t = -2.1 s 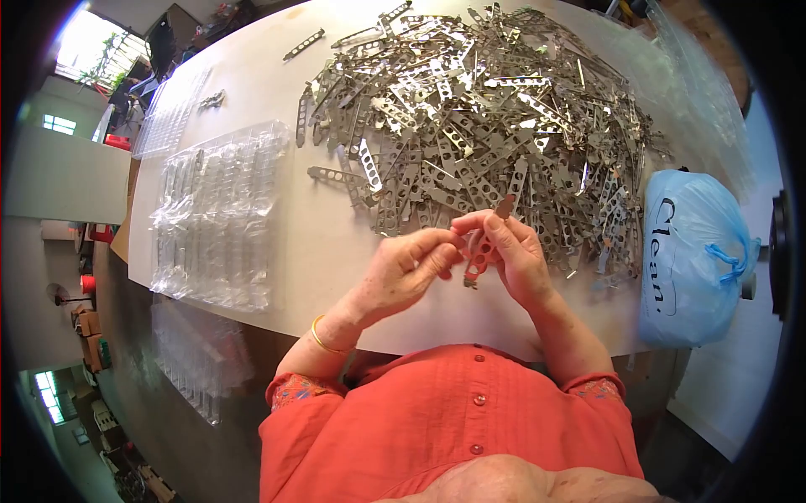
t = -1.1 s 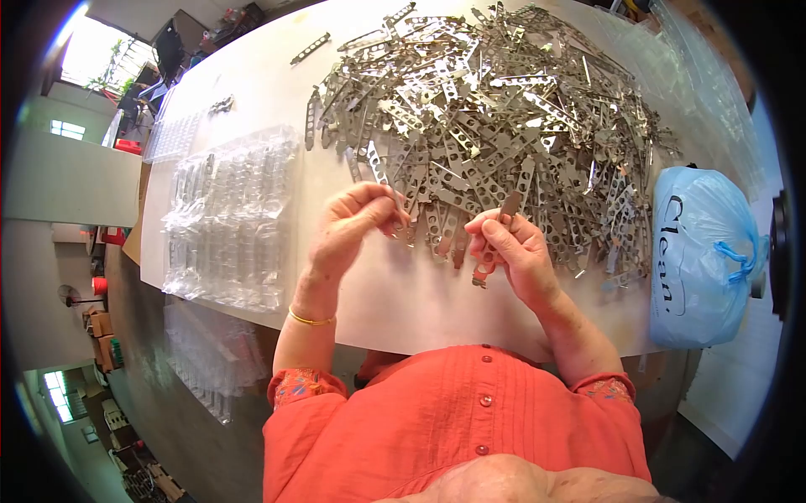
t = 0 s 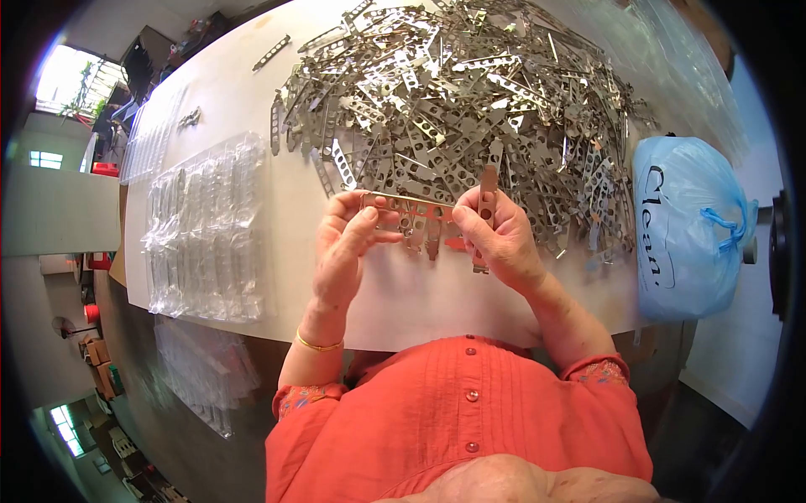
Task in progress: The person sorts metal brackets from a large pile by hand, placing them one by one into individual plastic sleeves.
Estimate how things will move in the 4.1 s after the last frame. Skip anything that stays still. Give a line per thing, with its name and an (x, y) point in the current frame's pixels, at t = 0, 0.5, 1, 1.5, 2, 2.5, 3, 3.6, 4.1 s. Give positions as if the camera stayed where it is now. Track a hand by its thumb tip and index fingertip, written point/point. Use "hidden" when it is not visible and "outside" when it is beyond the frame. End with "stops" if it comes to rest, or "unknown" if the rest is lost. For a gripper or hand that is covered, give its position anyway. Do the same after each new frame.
perforated metal bracket: (485, 219) (478, 223) (473, 204) (457, 221) (452, 223) (450, 225) stops
perforated metal bracket: (411, 205) (429, 233) (440, 219) (431, 216) (431, 220) (432, 222) (431, 223) stops
left hand: (376, 209)/(381, 199) (429, 238)/(430, 232) (428, 209)/(433, 207) (423, 207)/(430, 207) (426, 210)/(435, 211) (426, 213)/(435, 213) (427, 214)/(435, 215) stops
right hand: (461, 214)/(460, 214) (456, 221)/(455, 223) (470, 201)/(454, 184) (457, 211)/(440, 200) (452, 218)/(434, 208) (451, 219)/(431, 211) (451, 217)/(431, 212) (450, 220)/(431, 213) (455, 216)/(440, 217)

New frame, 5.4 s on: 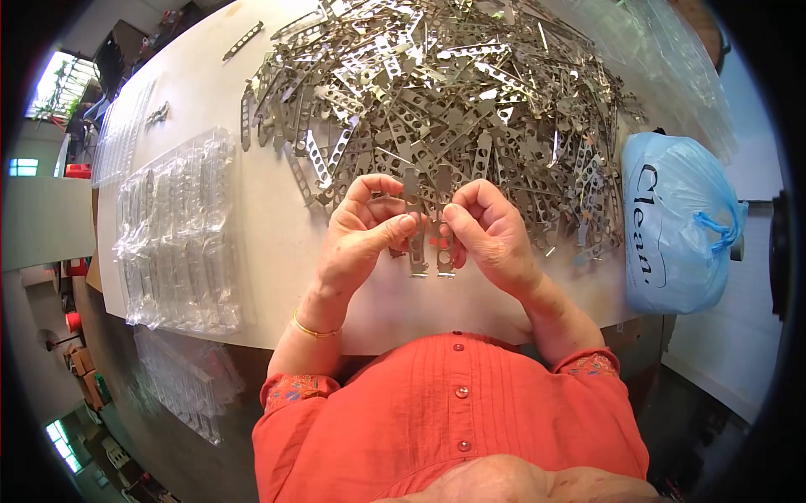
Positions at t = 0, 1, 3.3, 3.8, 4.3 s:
left hand: (412, 216)/(404, 190) (418, 223)/(412, 204) (420, 227)/(416, 209) stops

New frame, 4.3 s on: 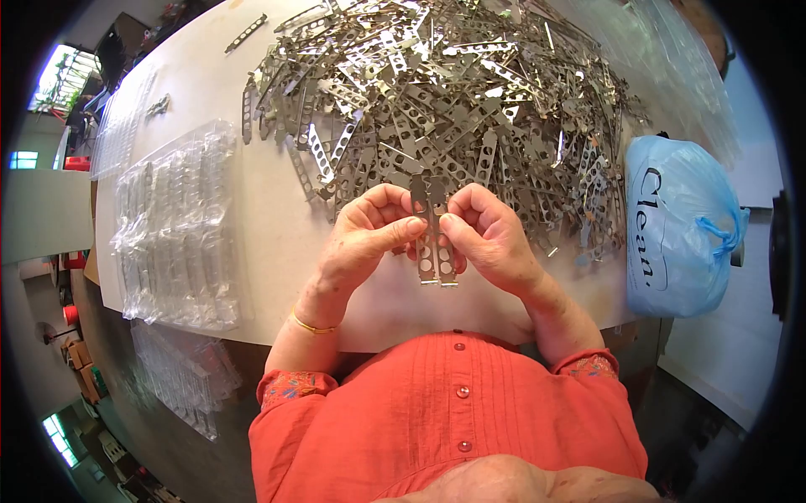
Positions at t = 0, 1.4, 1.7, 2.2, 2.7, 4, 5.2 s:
perforated metal bracket: (443, 231) (435, 247) (424, 248) (429, 246) (437, 253) (434, 248) (440, 239)
perforated metal bracket: (423, 230) (415, 249) (417, 250) (423, 250) (433, 255) (430, 248) (438, 240)
left hand: (421, 222)/(415, 208) (417, 224)/(411, 216) (420, 224)/(410, 216) (427, 235)/(416, 224) (425, 243)/(426, 247) (427, 245)/(447, 247) (437, 249)/(452, 245)
right hand: (448, 220)/(453, 221) (443, 221)/(446, 221) (437, 226)/(440, 228) (441, 221)/(438, 213) (456, 227)/(451, 215) (454, 224)/(439, 182) (461, 229)/(457, 211)

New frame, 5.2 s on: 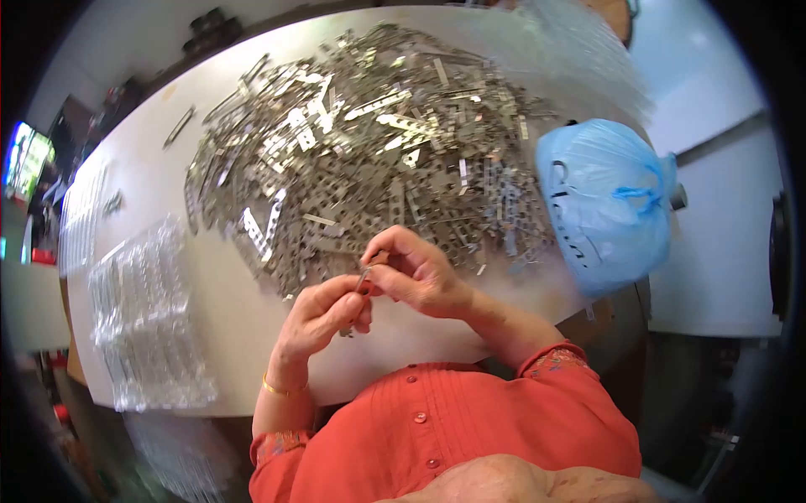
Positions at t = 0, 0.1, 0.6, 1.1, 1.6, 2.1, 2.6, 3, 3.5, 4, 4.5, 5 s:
perforated metal bracket: (363, 287) (365, 285) (360, 279) (361, 279) (360, 279) (355, 283) (360, 282) (362, 286) (360, 288) (358, 282) (361, 279) (348, 300)
perforated metal bracket: (361, 288) (364, 286) (360, 281) (360, 280) (360, 280) (355, 285) (360, 284) (363, 288) (361, 289) (358, 284) (361, 281) (348, 301)
clear plastic sleeve: hidden hidden hidden hidden hidden hidden hidden hidden hidden hidden (669, 174) (506, 229)
right hand: (377, 274)/(371, 260) (377, 273)/(372, 259) (392, 256)/(392, 237) (660, 190)/(661, 184) (649, 173)/(650, 165) (641, 164)/(641, 163) (646, 166)/(649, 160) (640, 160)/(637, 157) (629, 163)/(633, 160) (642, 155)/(640, 146) (689, 178)/(689, 180) (565, 211)/(571, 208)

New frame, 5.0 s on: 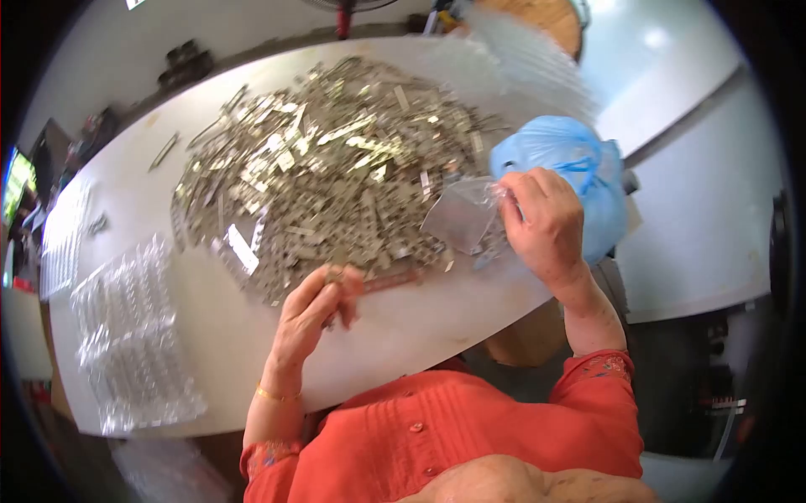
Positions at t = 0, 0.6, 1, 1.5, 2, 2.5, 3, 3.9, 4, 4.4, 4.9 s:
perforated metal bracket: (332, 290) (323, 272) (327, 272) (329, 272) (305, 262) (308, 264) (306, 262) (299, 265) (298, 265) (326, 276) (330, 278)
perforated metal bracket: (332, 292) (323, 273) (327, 273) (329, 273) (306, 263) (308, 265) (306, 263) (299, 265) (298, 266) (326, 277) (330, 279)
clear plastic sleeve: (463, 213) (354, 216) (358, 213) (374, 217) (382, 212) (376, 214) (375, 217) (393, 215) (392, 216) (405, 208) (382, 230)
left hand: (337, 283)/(353, 285) (328, 277)/(343, 279) (329, 280)/(342, 282) (332, 280)/(340, 286) (308, 266)/(324, 266) (309, 267)/(329, 268) (305, 264)/(324, 266) (296, 267)/(317, 272) (297, 266)/(317, 271) (327, 278)/(345, 288) (337, 280)/(339, 253)
right hand: (512, 192)/(514, 186) (389, 227)/(377, 200) (384, 231)/(376, 223) (380, 203)/(375, 209) (381, 199)/(383, 207) (374, 201)/(378, 206) (375, 205)/(377, 207) (380, 205)/(377, 220) (377, 207)/(376, 221) (392, 197)/(388, 209) (363, 233)/(363, 238)

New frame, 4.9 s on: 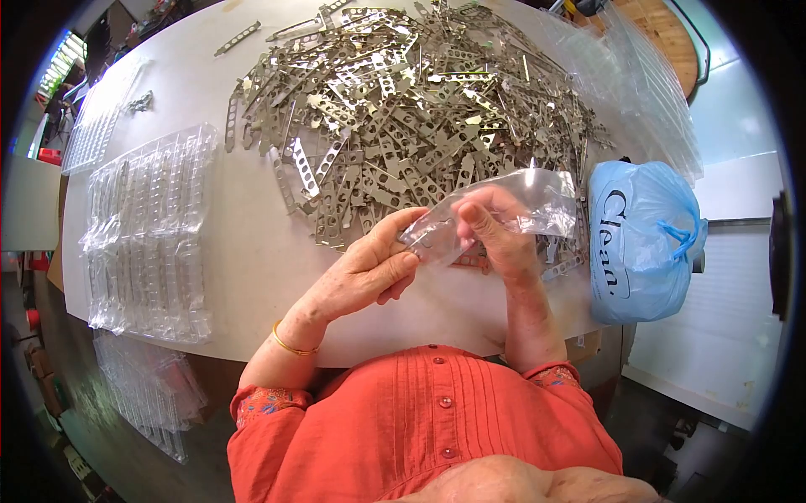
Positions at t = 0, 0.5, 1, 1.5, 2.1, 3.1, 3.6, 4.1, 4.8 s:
perforated metal bracket: (409, 244) (413, 250) (419, 246) (424, 258) (422, 248) (416, 237) (422, 246) stops
perforated metal bracket: (409, 245) (413, 251) (419, 247) (424, 259) (422, 249) (416, 239) (421, 247) stops
clear plastic sleeve: (489, 214) (484, 247) (480, 234) (472, 253) (468, 242) (448, 230) (450, 251) (440, 234) (440, 236)
left hand: (421, 253)/(426, 216) (429, 266)/(436, 218) (422, 264)/(418, 257) (417, 274)/(432, 258) (425, 265)/(419, 254) (396, 243)/(398, 242) (415, 253)/(416, 253) (399, 248)/(398, 247) (407, 253)/(400, 253)
right hand: (469, 209)/(461, 211) (427, 268)/(429, 254) (431, 269)/(429, 225) (425, 293)/(406, 223) (426, 259)/(427, 233) (428, 257)/(415, 206) (421, 276)/(405, 222) (444, 258)/(423, 209) (433, 248)/(427, 237)

